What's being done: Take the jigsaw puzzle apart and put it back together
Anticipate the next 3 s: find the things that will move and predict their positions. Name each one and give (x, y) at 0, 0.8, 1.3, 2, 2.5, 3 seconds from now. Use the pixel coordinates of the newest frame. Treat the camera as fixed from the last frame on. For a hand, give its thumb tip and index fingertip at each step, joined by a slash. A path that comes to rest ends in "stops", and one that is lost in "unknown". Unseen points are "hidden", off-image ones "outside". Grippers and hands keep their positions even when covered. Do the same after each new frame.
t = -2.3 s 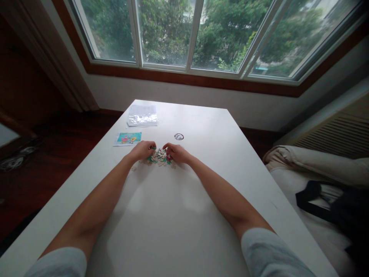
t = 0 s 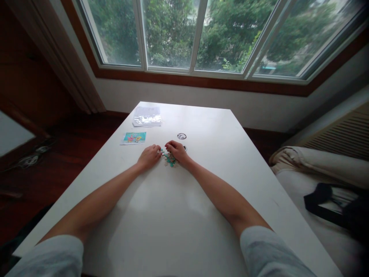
pile of colorful jigsaw pieces: (167, 158) (161, 154) (161, 153) (162, 153) (167, 157) (166, 157)
left hand: (161, 153)/(162, 151) (157, 149)/(159, 150) (159, 152)/(160, 152) (160, 153)/(161, 152) (158, 152)/(160, 151) (161, 148)/(164, 144)
right hand: (167, 145)/(166, 147) (163, 155)/(162, 151) (163, 155)/(163, 152) (165, 152)/(165, 151) (168, 145)/(166, 146) (170, 167)/(168, 151)

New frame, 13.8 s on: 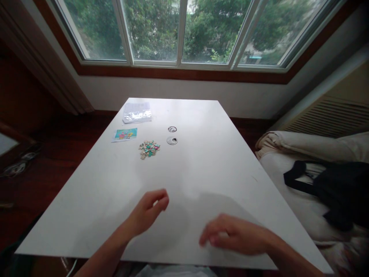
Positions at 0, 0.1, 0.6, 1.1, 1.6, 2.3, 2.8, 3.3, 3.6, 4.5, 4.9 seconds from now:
pile of colorful jigsaw pieces: (149, 149) (149, 149) (149, 149) (149, 149) (149, 149) (149, 149) (149, 149) (152, 147) (155, 145) (151, 141) (154, 141)
left hand: (166, 198)/(160, 211) (176, 174)/(172, 182) (182, 165)/(179, 168) (179, 167)/(177, 169) (179, 167)/(177, 170) (178, 165)/(176, 168) (169, 152)/(168, 152) (160, 151)/(156, 139) (163, 147)/(160, 137) (160, 142)/(161, 138) (161, 143)/(162, 140)
right hand: (202, 217)/(197, 217) (193, 185)/(188, 186) (186, 156)/(184, 158) (185, 157)/(182, 158) (184, 158)/(182, 159) (183, 156)/(182, 158) (181, 155)/(180, 156) (181, 155)/(180, 156) (180, 152)/(179, 153) stops

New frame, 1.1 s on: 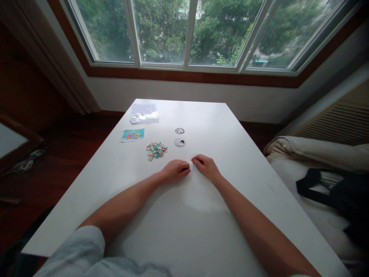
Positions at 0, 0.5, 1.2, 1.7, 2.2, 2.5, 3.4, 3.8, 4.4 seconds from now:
pile of colorful jigsaw pieces: (156, 151) (156, 151) (156, 151) (156, 151) (160, 149) (163, 147) (160, 143) (163, 143) (162, 140)
left hand: (189, 171)/(187, 173) (190, 171)/(187, 174) (188, 169)/(186, 172) (178, 154)/(177, 155) (168, 154)/(164, 140) (171, 150)/(168, 138) (168, 144)/(170, 139) (169, 145)/(171, 142) (168, 139)/(169, 137)
right hand: (195, 161)/(192, 162) (194, 161)/(192, 162) (193, 160)/(192, 162) (191, 158)/(189, 160) (191, 158)/(189, 159) (190, 155)/(188, 156) stops

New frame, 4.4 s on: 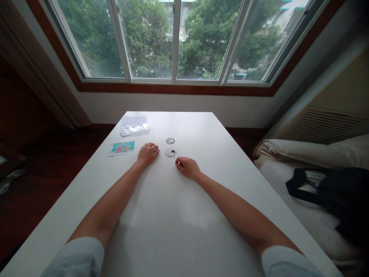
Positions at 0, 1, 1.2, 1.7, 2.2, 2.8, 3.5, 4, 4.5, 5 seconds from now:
left hand: (159, 149)/(159, 147) (158, 155)/(155, 145) (159, 155)/(159, 147) (160, 153)/(160, 146) (159, 150)/(159, 146) (158, 149)/(156, 142) (169, 166)/(170, 157) (171, 169)/(169, 155) (171, 175)/(174, 159) (171, 171)/(169, 156)
right hand: (178, 164)/(177, 164) (179, 164)/(177, 164) (179, 164)/(177, 165) (178, 163)/(177, 164) (178, 164)/(177, 164) (178, 163)/(177, 164) (177, 166)/(176, 159) (176, 171)/(178, 158) stops

